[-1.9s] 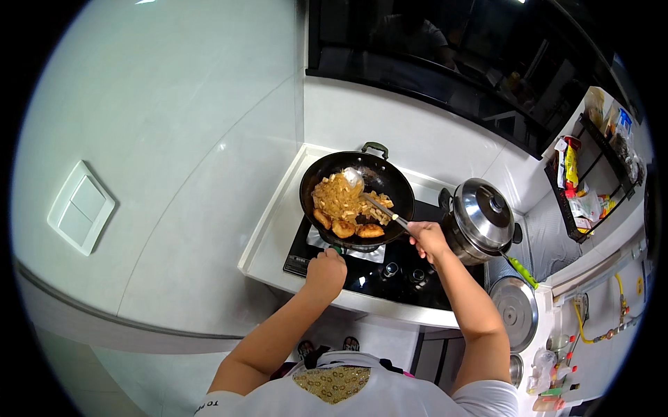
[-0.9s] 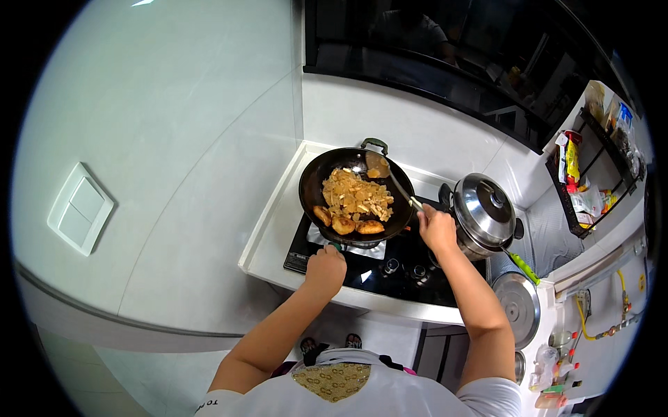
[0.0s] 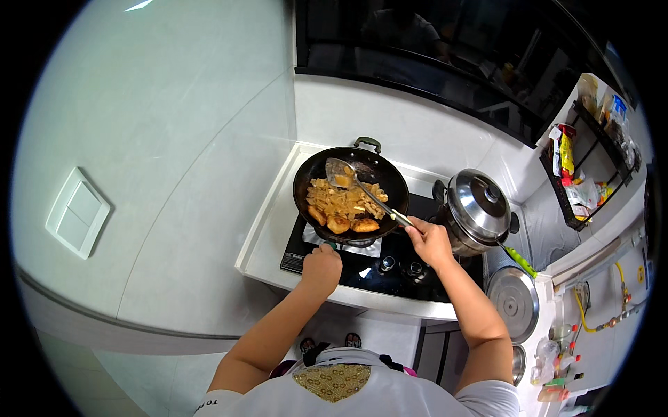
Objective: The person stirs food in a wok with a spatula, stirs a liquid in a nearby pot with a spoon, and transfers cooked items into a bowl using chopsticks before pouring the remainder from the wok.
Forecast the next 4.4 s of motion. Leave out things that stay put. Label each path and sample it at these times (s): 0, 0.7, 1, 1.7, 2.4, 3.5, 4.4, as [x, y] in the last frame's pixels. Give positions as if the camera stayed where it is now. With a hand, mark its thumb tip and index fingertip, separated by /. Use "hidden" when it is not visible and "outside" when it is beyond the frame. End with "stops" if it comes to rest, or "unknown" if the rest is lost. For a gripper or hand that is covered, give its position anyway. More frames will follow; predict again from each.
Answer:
metal spatula with cream handle: [372, 196] [383, 183] [358, 199] [401, 203] [397, 208] [360, 211] [395, 195]
right hand: [407, 229]/[409, 220] [403, 208]/[407, 203] [402, 212]/[393, 202] [445, 212]/[435, 202] [438, 211]/[430, 201] [396, 224]/[397, 215] [421, 196]/[422, 205]

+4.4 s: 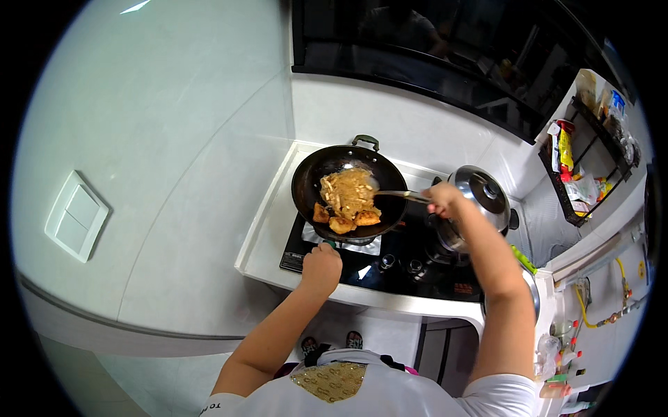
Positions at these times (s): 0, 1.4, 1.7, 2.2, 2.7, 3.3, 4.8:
metal spatula with cream handle: [392, 193] [386, 207] [404, 186] [363, 196] [377, 195] stops
right hand: [419, 193]/[420, 202] [421, 225]/[421, 219] [427, 204]/[429, 200] [396, 209]/[392, 216] [406, 227]/[406, 213] [402, 221]/[404, 209] [420, 227]/[415, 209]

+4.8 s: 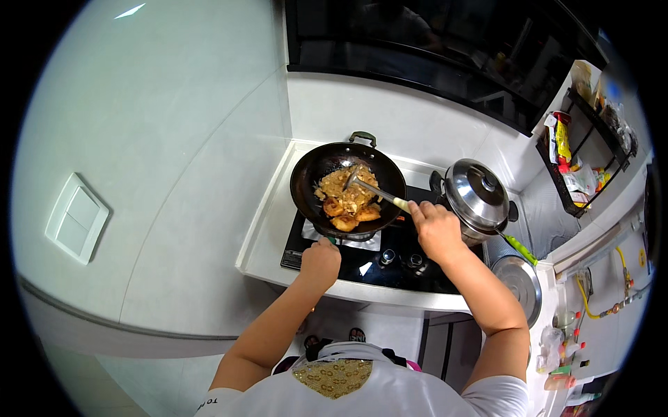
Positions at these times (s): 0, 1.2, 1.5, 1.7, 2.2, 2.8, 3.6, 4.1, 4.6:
metal spatula with cream handle: [376, 191] [375, 201] [366, 210] [380, 208] [497, 209] stops
domed steel pot lid with black knob: [478, 193] [478, 193] [478, 193] [478, 193] [478, 193] [477, 194] [447, 139] [448, 161] [435, 178]
ladle with green handle: [515, 245] [515, 245] [515, 245] [515, 245] [515, 245] [515, 237] [486, 217] [489, 225] [489, 225]
left hand: [329, 256]/[327, 246] [329, 255]/[326, 251] [328, 256]/[326, 249] [331, 258]/[323, 252] [416, 253]/[418, 238] [480, 187]/[483, 177] [429, 132]/[427, 134] [433, 170]/[432, 168] [422, 186]/[423, 182]
right hand: [420, 220]/[415, 203] [416, 232]/[410, 214] [401, 240]/[394, 222] [391, 246]/[391, 229] [450, 271]/[462, 255] [522, 254]/[522, 249] [502, 245]/[502, 234] [450, 264]/[451, 251] [403, 264]/[408, 258]

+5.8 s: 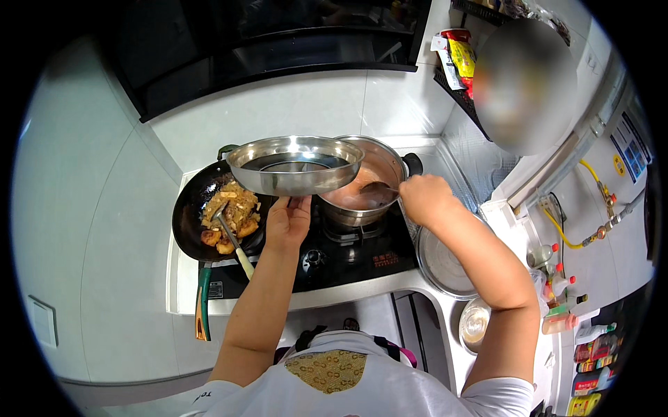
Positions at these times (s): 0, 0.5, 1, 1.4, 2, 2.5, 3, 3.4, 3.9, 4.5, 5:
domed steel pot lid with black knob: [294, 166] [289, 164] [284, 166] [280, 166] [276, 167] [274, 169] [274, 171] [273, 170] [275, 167] [333, 136] [356, 159]
ladle with green handle: [386, 190] [370, 191] [384, 179] [376, 195] [382, 175] [366, 198] [383, 179] [380, 193] [385, 186] [400, 195] [407, 201]
left hand: [286, 186]/[288, 179] [281, 186]/[284, 180] [276, 187]/[277, 180] [272, 188]/[275, 182] [269, 190]/[271, 184] [266, 191]/[268, 185] [266, 192]/[270, 187] [266, 193]/[268, 186] [267, 189]/[270, 183] [303, 140]/[300, 136] [364, 146]/[359, 137]
right hand: [414, 200]/[412, 197] [399, 198]/[398, 197] [403, 202]/[403, 202] [410, 199]/[409, 198] [406, 197]/[406, 197] [403, 195]/[402, 195] [402, 197]/[402, 198] [400, 197]/[407, 203] [421, 200]/[419, 202] [432, 218]/[423, 203] [424, 215]/[418, 205]

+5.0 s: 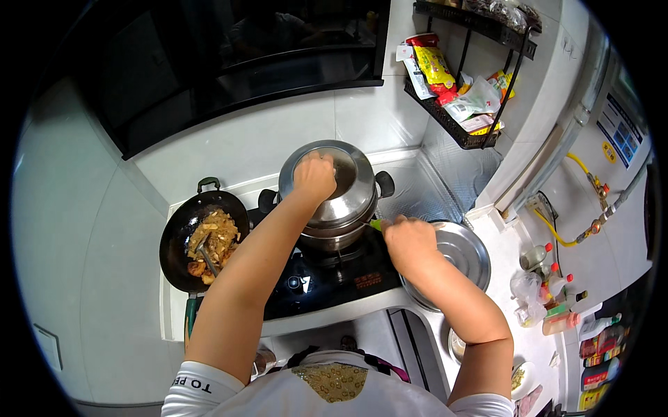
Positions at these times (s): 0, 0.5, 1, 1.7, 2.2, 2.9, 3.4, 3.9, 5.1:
metal spatula with cream handle: [207, 259] [207, 259] [207, 259] [195, 272] [192, 281] [226, 231] [210, 253] [209, 235] [215, 257]
domed steel pot lid with black knob: [327, 183] [326, 191] [322, 192] [312, 191] stops
left hand: [332, 171]/[326, 162] [333, 175]/[329, 163] [334, 203]/[324, 177] [213, 330]/[192, 308] [218, 336]/[199, 310] [217, 322]/[203, 304] [207, 320]/[203, 305] stops
right hand: [394, 237]/[388, 227] [400, 238]/[396, 231] [361, 256]/[357, 230] [238, 308]/[225, 282] [229, 302]/[222, 282] [246, 243]/[251, 233] [230, 250]/[229, 256] [236, 256]/[235, 244] [234, 253]/[233, 258]

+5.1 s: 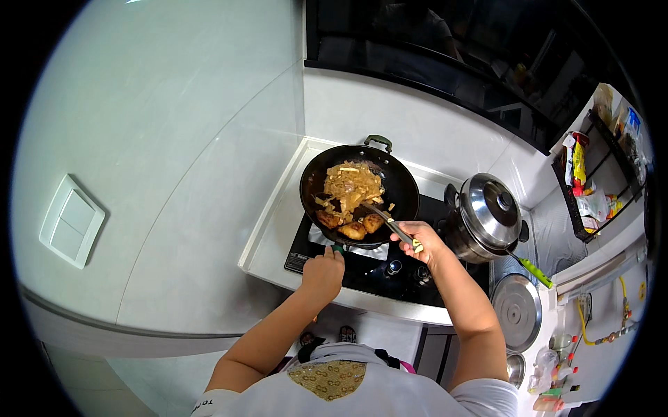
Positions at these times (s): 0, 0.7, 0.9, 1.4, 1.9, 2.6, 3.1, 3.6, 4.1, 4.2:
metal spatula with cream handle: [384, 217] [373, 213] [363, 222] [406, 199] [384, 213] [375, 223] [413, 216] [399, 222] [375, 211] [359, 209]
right hand: [402, 223]/[394, 226] [396, 245]/[391, 231] [388, 253]/[385, 238] [419, 222]/[415, 215] [404, 226]/[394, 223] [399, 263]/[399, 245] [425, 256]/[426, 238] [412, 255]/[412, 237] [406, 251]/[395, 232] [394, 247]/[382, 230]

